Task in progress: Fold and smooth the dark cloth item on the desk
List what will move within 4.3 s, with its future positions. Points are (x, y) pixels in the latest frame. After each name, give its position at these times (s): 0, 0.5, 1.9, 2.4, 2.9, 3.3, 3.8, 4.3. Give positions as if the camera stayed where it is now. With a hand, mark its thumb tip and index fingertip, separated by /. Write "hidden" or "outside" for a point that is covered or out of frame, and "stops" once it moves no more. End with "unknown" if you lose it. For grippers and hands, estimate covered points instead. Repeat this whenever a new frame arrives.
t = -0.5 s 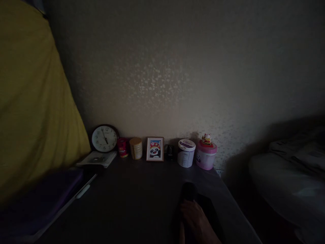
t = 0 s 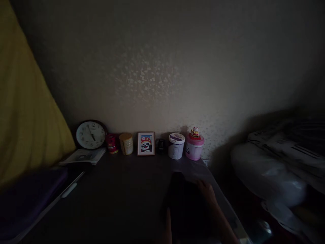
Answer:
black folding umbrella: (181, 205) (179, 207) (176, 209) (177, 204) (177, 205) (177, 205) (175, 206) (174, 206)
right hand: (199, 181)/(196, 181) (196, 188)/(196, 189) (172, 184)/(173, 182) (169, 203)/(165, 206) (189, 178)/(186, 176) (197, 189)/(193, 192) (185, 198)/(185, 191) (172, 196)/(173, 186)

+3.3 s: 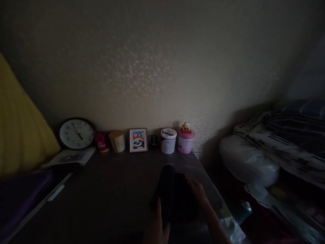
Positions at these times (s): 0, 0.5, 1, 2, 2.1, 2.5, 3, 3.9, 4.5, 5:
black folding umbrella: (170, 195) (168, 196) (166, 196) (167, 193) (167, 193) (166, 191) (167, 194) (166, 196) (164, 195) (163, 195)
right hand: (188, 179)/(185, 182) (177, 187)/(177, 182) (164, 187)/(166, 178) (162, 192)/(157, 189) (162, 195)/(157, 193) (166, 191)/(161, 189) (183, 170)/(180, 170) (173, 178)/(172, 175) (164, 179)/(165, 175) (164, 181)/(159, 178)

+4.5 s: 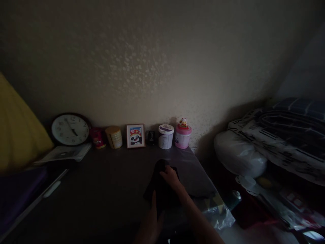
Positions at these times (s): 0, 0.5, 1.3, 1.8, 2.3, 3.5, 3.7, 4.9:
right hand: (162, 173)/(162, 168) (162, 175)/(157, 172) (158, 182)/(154, 177) (168, 163)/(165, 160) (174, 174)/(172, 171) (170, 184)/(167, 175) (170, 184)/(167, 176) (164, 188)/(159, 185)

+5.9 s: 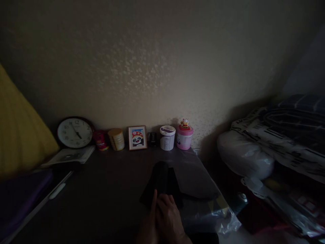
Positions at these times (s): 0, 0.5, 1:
right hand: (159, 206)/(152, 205) (156, 184)/(150, 183) (173, 175)/(169, 175)

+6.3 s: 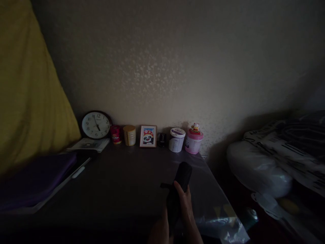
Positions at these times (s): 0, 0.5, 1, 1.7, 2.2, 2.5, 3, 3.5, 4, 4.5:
black folding umbrella: (178, 193) (176, 194) (173, 189) (172, 192) (171, 192) (170, 193) (169, 192) (169, 191) (169, 190) (162, 188)
left hand: (170, 238)/(164, 205) (167, 233)/(166, 201) (168, 208)/(165, 185) (165, 211)/(167, 189) (164, 210)/(166, 189) (164, 213)/(162, 190) (161, 216)/(159, 192) (153, 225)/(162, 196) (154, 218)/(158, 193) (147, 207)/(146, 186)
right hand: (177, 181)/(179, 179) (175, 182)/(179, 181) (174, 184)/(181, 176) (177, 193)/(176, 192) (170, 188)/(167, 187) (168, 182)/(166, 184) (179, 181)/(176, 179) (190, 194)/(186, 193) (198, 191)/(194, 189) (199, 191)/(195, 188)

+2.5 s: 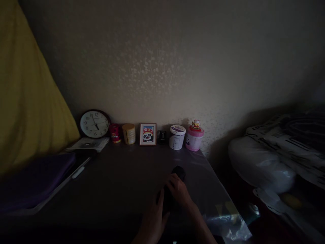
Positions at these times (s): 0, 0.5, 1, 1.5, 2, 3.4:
black folding umbrella: (171, 191) (170, 191) (170, 190) (170, 189) (163, 187) (182, 178)
left hand: (165, 212)/(163, 189) (162, 215)/(160, 191) (154, 224)/(163, 195) (156, 217)/(159, 192) (147, 206)/(147, 185) (158, 204)/(152, 216)
right hand: (169, 181)/(167, 183) (180, 179)/(177, 177) (191, 193)/(187, 191) (199, 189)/(195, 187) (200, 188)/(196, 186) unknown

